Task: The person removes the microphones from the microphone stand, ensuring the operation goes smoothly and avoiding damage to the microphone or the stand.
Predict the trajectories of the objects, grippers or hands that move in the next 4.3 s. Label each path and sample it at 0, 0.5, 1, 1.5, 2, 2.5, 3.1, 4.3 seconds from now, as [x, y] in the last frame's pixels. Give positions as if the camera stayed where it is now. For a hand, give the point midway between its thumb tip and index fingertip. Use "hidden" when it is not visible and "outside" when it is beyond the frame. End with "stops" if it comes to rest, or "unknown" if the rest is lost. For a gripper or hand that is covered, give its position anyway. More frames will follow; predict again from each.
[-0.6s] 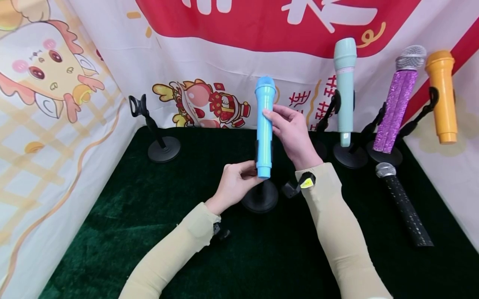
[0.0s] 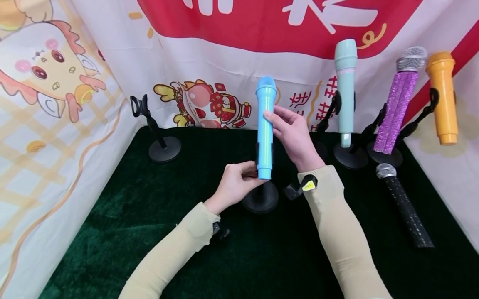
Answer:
blue microphone: [265, 128] [265, 128] [266, 128] [266, 128] [266, 128] [265, 124] [281, 89] [296, 109]
right hand: [263, 109] [265, 116] [265, 129] [264, 132] [263, 131] [263, 125] [275, 96] [291, 116]

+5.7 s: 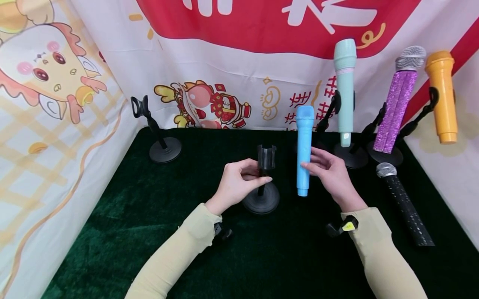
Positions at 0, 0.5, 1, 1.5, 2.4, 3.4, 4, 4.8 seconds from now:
blue microphone: [304, 150] [317, 163] [341, 180] [364, 190] [381, 206] [385, 205] [390, 206] [390, 206]
left hand: [263, 172] [264, 172] [264, 172] [264, 172] [265, 172] [263, 172] [263, 172] [257, 163]
right hand: [302, 154] [315, 166] [340, 181] [362, 193] [381, 205] [385, 198] [352, 173] [334, 151]

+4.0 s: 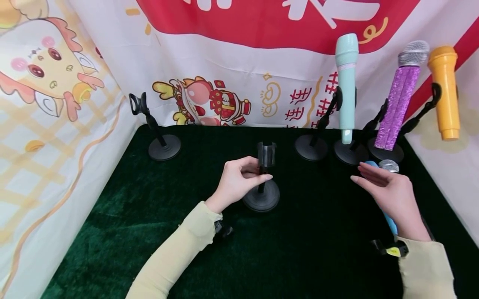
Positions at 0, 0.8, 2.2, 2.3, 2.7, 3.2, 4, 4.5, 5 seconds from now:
black microphone stand: [263, 177] [256, 172] [201, 134] [199, 133] [194, 134] stops
mint green microphone: [347, 88] [347, 88] [347, 88] [347, 88] [347, 90] [346, 94] [342, 100] [322, 115] [303, 127]
black microphone stand: [323, 125] [323, 125] [323, 125] [322, 125] [322, 125] [323, 126] [315, 135] [301, 148] [286, 160]
left hand: [263, 170] [257, 160] [199, 121] [196, 121] [190, 121] [190, 122] [189, 122] [188, 121] [177, 119]
right hand: [353, 170] [335, 148] [323, 115] [323, 114] [321, 116] [321, 121] [313, 128] [297, 141] [281, 152]

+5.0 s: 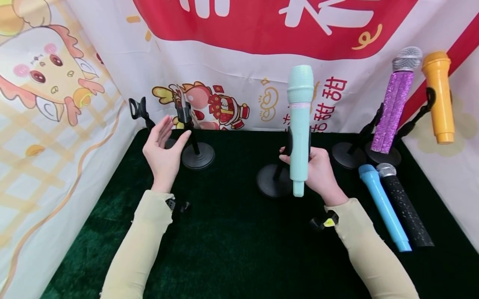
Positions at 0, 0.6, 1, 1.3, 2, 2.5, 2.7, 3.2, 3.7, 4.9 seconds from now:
mint green microphone: [299, 130] [275, 141] [274, 142] [274, 142] [274, 142] [274, 142] [274, 142] [272, 139] [274, 136] [274, 127]
black microphone stand: [283, 163] [264, 173] stops
left hand: [176, 123] [199, 134] [220, 144] [233, 152] [259, 166] [264, 167] stops
right hand: [278, 155] [260, 164] [260, 164] [267, 162] [288, 132] [277, 126] [272, 127] [269, 124] [270, 119] [271, 106]

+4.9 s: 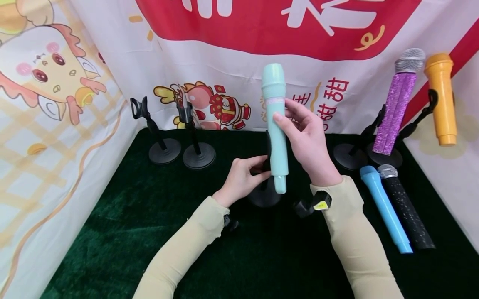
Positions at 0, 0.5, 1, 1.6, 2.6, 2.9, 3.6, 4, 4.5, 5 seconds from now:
mint green microphone: [276, 128] [275, 120] [275, 112] [275, 105] [275, 109] [275, 110] [275, 107] [276, 102] [276, 93] [294, 65]
right hand: [273, 107] [273, 98] [273, 90] [273, 84] [272, 112] [271, 115] [270, 109] [271, 104] [271, 93] [288, 72]

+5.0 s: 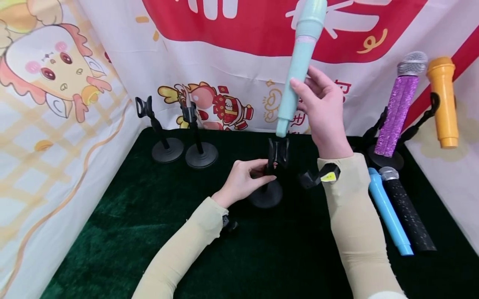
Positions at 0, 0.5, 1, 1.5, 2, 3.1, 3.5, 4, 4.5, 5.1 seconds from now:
mint green microphone: [298, 66] [298, 76] [301, 90] [306, 106] [308, 128] [330, 169] [341, 182] [351, 194] [357, 205] [360, 207]
right hand: [292, 73] [296, 80] [299, 95] [302, 110] [305, 129] [329, 167] [341, 180] [350, 191] [355, 199] [357, 200]

